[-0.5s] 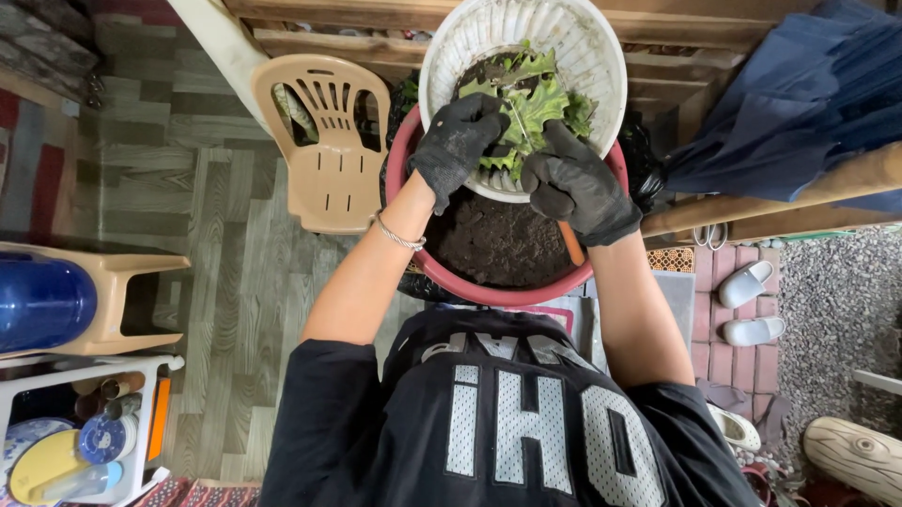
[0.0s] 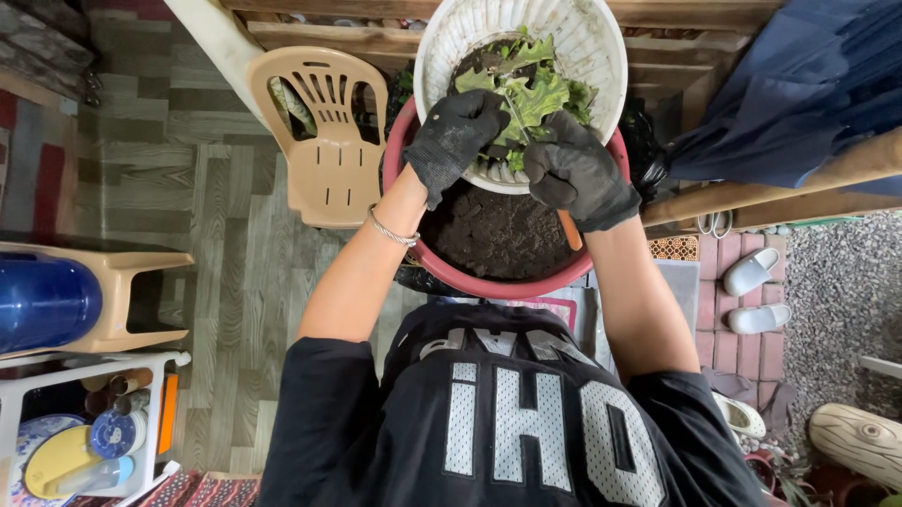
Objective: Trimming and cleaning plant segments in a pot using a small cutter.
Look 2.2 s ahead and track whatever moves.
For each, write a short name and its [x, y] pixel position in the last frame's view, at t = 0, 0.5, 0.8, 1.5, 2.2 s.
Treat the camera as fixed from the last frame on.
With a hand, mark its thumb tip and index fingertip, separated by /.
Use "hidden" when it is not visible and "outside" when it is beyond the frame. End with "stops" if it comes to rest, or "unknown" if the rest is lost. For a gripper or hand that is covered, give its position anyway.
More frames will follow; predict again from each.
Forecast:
left hand: [506, 118]/[504, 108] [500, 115]/[499, 105] [492, 129]/[486, 127] [498, 112]/[495, 115] [502, 107]/[510, 109]
right hand: [544, 155]/[546, 136] [535, 127]/[531, 137] [528, 141]/[526, 151] [527, 124]/[528, 140] [545, 126]/[544, 132]

